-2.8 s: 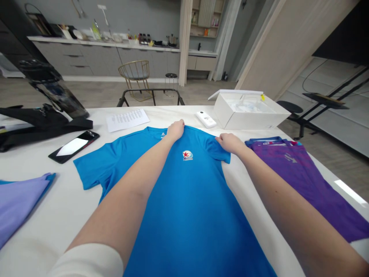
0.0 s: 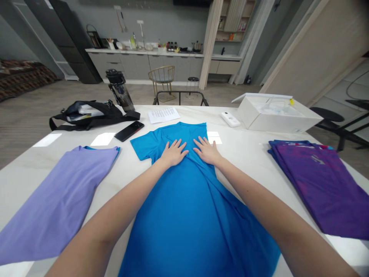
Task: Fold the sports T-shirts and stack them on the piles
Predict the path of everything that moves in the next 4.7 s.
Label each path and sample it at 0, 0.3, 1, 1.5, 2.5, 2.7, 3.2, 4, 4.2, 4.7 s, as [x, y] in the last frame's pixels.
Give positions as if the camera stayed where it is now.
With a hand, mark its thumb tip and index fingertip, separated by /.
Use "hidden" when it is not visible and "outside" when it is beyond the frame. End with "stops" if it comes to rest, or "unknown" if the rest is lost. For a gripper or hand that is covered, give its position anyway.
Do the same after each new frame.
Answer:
bright blue sports T-shirt: [186, 189] [185, 196] [182, 198] [182, 204] [183, 211] [183, 212] [181, 211] [181, 206] [182, 207] [182, 197]
left hand: [188, 151]/[186, 142] [187, 166]/[185, 155] [208, 232]/[208, 222] [228, 262]/[230, 247] outside outside outside outside [184, 186]/[186, 184] [171, 137]/[171, 136]
right hand: [194, 148]/[194, 140] [199, 167]/[197, 159] [237, 210]/[239, 206] [262, 258]/[258, 247] outside outside outside [240, 274]/[241, 276] [213, 191]/[213, 193] [204, 131]/[202, 128]

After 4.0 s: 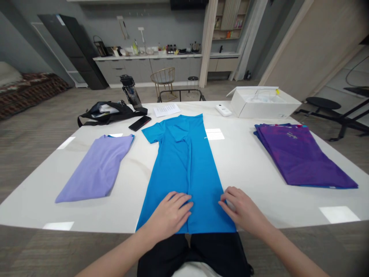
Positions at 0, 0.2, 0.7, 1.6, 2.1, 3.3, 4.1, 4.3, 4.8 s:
bright blue sports T-shirt: [182, 168] [183, 169] [183, 170] [182, 160] [183, 158] [186, 165] [188, 164] stops
left hand: [188, 211]/[193, 204] [183, 155]/[185, 155] [173, 125]/[173, 125] [155, 124]/[155, 124] [142, 127]/[143, 129] [179, 120]/[183, 118] [176, 117]/[177, 118] [174, 111]/[175, 112] [174, 116]/[175, 117]
right hand: [220, 201]/[222, 204] [204, 157]/[205, 159] [199, 120]/[198, 117] [186, 115]/[186, 114] [171, 118]/[172, 119] [196, 130]/[199, 131] [197, 127]/[199, 130] [201, 120]/[201, 122] [200, 122]/[201, 121]

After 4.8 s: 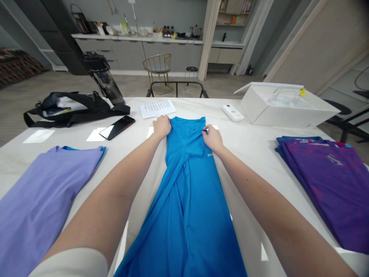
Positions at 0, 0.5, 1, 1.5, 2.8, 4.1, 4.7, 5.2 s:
bright blue sports T-shirt: [187, 191] [189, 191] [188, 207] [189, 218] [194, 245] [198, 242] [202, 265] [201, 253]
left hand: [168, 120]/[169, 120] [172, 121]/[174, 117] [179, 146]/[180, 143] [169, 201]/[167, 194] outside outside outside outside
right hand: [204, 131]/[204, 129] [205, 127]/[206, 124] [194, 146]/[193, 145] [185, 193]/[183, 188] outside outside outside outside

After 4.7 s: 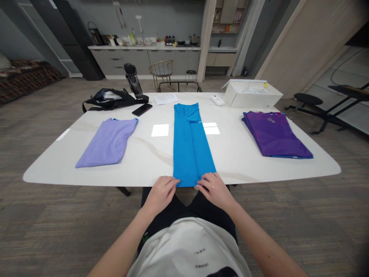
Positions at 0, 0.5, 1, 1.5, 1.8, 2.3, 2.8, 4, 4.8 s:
bright blue sports T-shirt: [191, 143] [191, 143] [192, 142] [192, 144] [192, 144] [191, 126] [189, 129] [189, 118] [189, 124]
left hand: [175, 185]/[181, 182] [167, 177]/[175, 176] [170, 181]/[176, 182] [174, 181]/[179, 180] [175, 176]/[180, 176] [178, 126]/[178, 127] [181, 130]/[178, 130] [178, 96]/[178, 94] [188, 108]/[188, 106]
right hand: [197, 186]/[198, 184] [212, 177]/[207, 178] [226, 176]/[216, 178] [221, 177]/[214, 177] [219, 173]/[214, 174] [213, 128]/[210, 129] [201, 130]/[203, 130] [201, 98]/[201, 99] [188, 106]/[188, 104]

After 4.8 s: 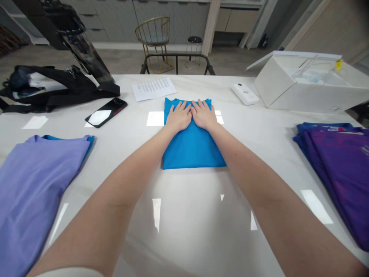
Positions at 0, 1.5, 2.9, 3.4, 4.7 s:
bright blue sports T-shirt: [192, 137] [190, 131] [190, 131] [190, 131] [191, 198]
left hand: [191, 112]/[191, 105] [193, 143]/[193, 131] [175, 195]/[173, 170] [179, 186]/[176, 163] outside/[160, 266]
right hand: [192, 108]/[192, 102] [196, 140]/[194, 130] [219, 188]/[221, 166] [215, 184]/[216, 162] [246, 267]/[238, 255]

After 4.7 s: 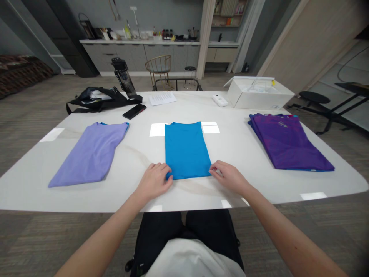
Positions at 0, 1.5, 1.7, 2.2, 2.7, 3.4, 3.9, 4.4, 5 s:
bright blue sports T-shirt: [186, 150] [192, 147] [211, 147] [357, 148] [299, 159] [272, 148] [278, 139] stops
left hand: [170, 172]/[170, 172] [182, 119]/[183, 119] [210, 114]/[209, 112] outside [295, 127]/[293, 125] [279, 130]/[277, 123] [301, 161]/[301, 149] [253, 161]/[253, 161] [131, 154]/[136, 151]
right hand: [211, 168]/[210, 170] [218, 129]/[219, 131] [258, 134]/[257, 137] outside [365, 126]/[356, 126] [285, 126]/[283, 122] [303, 151]/[299, 143] [269, 161]/[265, 159] [146, 155]/[145, 156]

